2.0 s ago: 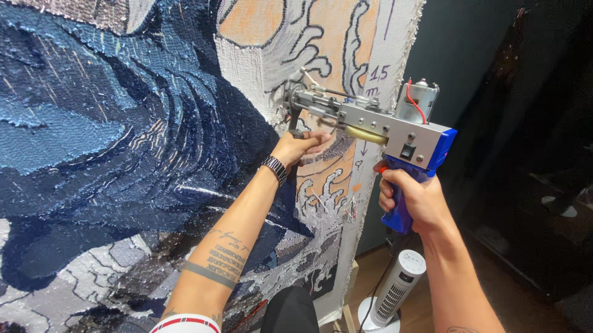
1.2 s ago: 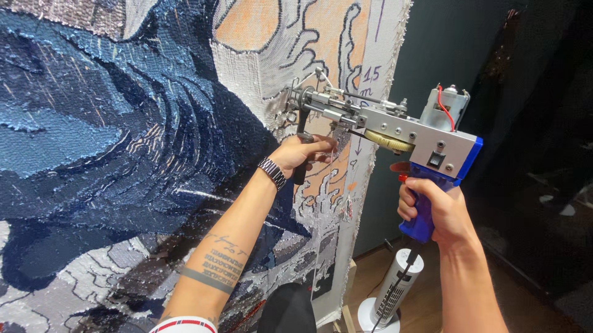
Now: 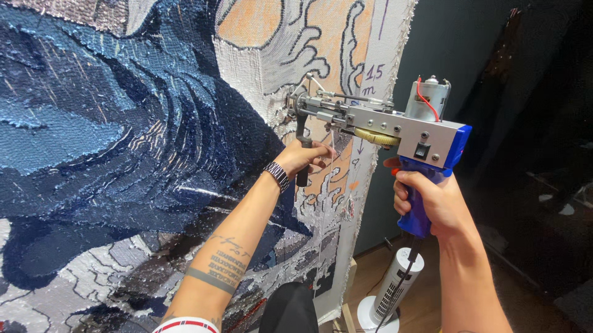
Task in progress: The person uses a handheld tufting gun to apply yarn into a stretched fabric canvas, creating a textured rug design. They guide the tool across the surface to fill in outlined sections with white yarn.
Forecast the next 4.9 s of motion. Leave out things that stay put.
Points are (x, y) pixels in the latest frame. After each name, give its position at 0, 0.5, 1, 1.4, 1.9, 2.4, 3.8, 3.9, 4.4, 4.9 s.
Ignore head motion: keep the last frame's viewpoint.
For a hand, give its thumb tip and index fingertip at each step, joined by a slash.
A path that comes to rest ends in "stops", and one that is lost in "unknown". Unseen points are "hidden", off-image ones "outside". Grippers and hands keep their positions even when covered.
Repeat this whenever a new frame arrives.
silver and blue tufting gun: (407, 132) (392, 129) (397, 120) (410, 130) (444, 146) (425, 137) (399, 125) (404, 129) (436, 143) (425, 142)
left hand: (330, 154)/(332, 153) (333, 137)/(325, 137) (326, 130)/(327, 122) (331, 134)/(323, 136) (341, 144)/(346, 149) (343, 150)/(337, 156) (324, 138)/(327, 132) (326, 137)/(328, 134) (343, 147)/(344, 143) (339, 158)/(337, 157)
right hand: (391, 172)/(396, 180) (379, 170)/(378, 166) (384, 162)/(382, 161) (395, 169)/(397, 179) (428, 190)/(411, 176) (417, 183)/(400, 172) (384, 167)/(380, 161) (387, 169)/(385, 170) (420, 184)/(427, 198) (413, 184)/(412, 193)

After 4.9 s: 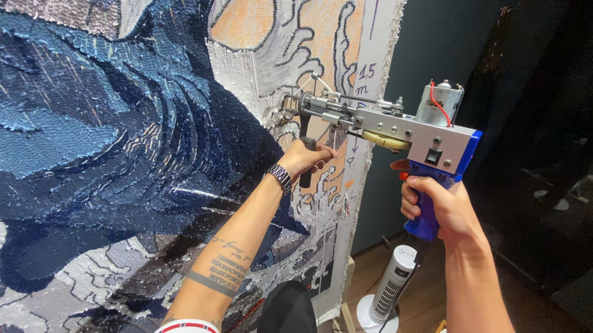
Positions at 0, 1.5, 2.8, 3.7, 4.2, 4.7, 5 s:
silver and blue tufting gun: (417, 137) (388, 123) (412, 135) (388, 132) (404, 134) (428, 143) (418, 142)
left hand: (334, 155)/(332, 154) (323, 130)/(321, 123) (336, 152)/(333, 149) (326, 130)/(323, 128) (329, 135)/(330, 134) (343, 152)/(339, 156) (337, 157)/(334, 154)
right hand: (405, 177)/(404, 186) (378, 162)/(372, 157) (403, 176)/(390, 164) (379, 167)/(374, 160) (391, 168)/(392, 178) (420, 184)/(402, 167) (410, 182)/(402, 178)

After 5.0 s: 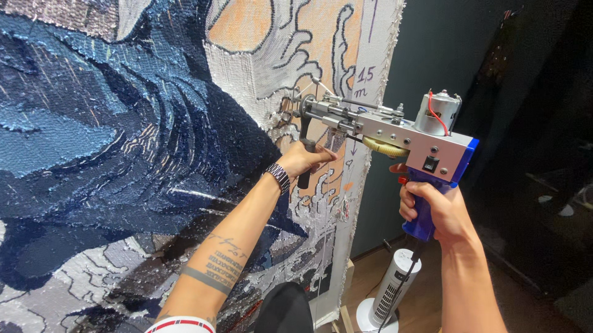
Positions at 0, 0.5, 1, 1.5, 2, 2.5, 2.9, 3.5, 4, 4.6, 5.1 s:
silver and blue tufting gun: (415, 144) (405, 137) (386, 130) (391, 125) (427, 140) (431, 144) (420, 140) (392, 130) (397, 129) (438, 150) (422, 146)
left hand: (334, 158)/(332, 156) (330, 155)/(329, 151) (326, 139)/(317, 144) (327, 133)/(326, 130) (337, 143)/(338, 144) (343, 156)/(344, 153) (336, 157)/(340, 154) (328, 141)/(327, 139) (328, 138)/(331, 130) (344, 157)/(343, 154) (338, 160)/(340, 155)
right hand: (406, 185)/(398, 180) (395, 176)/(388, 173) (376, 171)/(374, 170) (379, 168)/(373, 162) (409, 182)/(412, 191) (420, 188)/(424, 201) (407, 183)/(412, 193) (382, 174)/(377, 170) (385, 171)/(381, 171) (423, 192)/(420, 200) (410, 188)/(411, 195)

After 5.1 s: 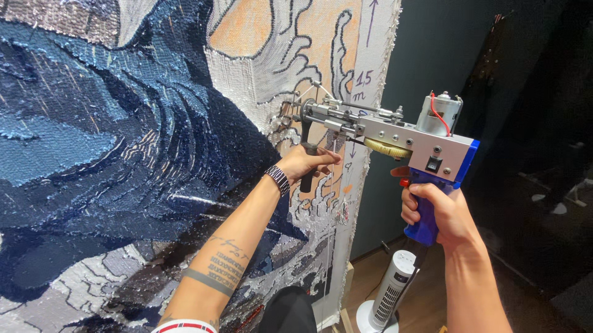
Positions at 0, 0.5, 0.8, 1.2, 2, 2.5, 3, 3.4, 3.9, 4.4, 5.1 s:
silver and blue tufting gun: (418, 145) (404, 139) (391, 136) (391, 134) (424, 150) (411, 145) (389, 137) (393, 134) (423, 147) (415, 148) (392, 137)
left hand: (336, 161)/(338, 156) (333, 154)/(334, 150) (327, 144)/(325, 142) (328, 140)/(328, 133) (341, 161)/(336, 160) (333, 160)/(331, 159) (323, 145)/(323, 140) (324, 141)/(323, 132) (337, 151)/(337, 149) (335, 166)/(332, 163) (329, 150)/(324, 140)
right hand: (407, 187)/(409, 193) (393, 178)/(396, 187) (380, 176)/(378, 176) (379, 174)/(376, 169) (412, 192)/(414, 200) (399, 185)/(403, 195) (380, 178)/(376, 173) (381, 174)/(378, 170) (410, 187)/(410, 193) (407, 191)/(405, 193) (383, 177)/(378, 171)

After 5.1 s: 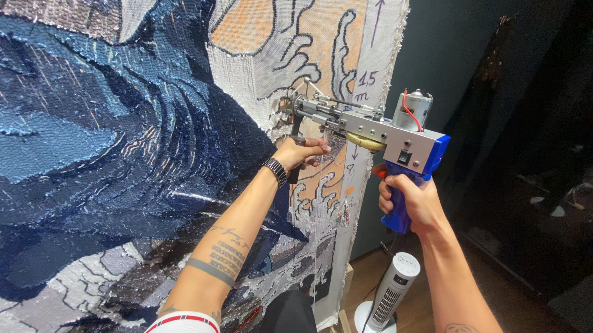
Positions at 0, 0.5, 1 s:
silver and blue tufting gun: (392, 140) (395, 136) (420, 148)
left hand: (328, 152)/(324, 143) (327, 143)/(327, 134) (334, 152)/(337, 148)
right hand: (383, 180)/(378, 174) (384, 176)/(379, 170) (407, 188)/(408, 192)

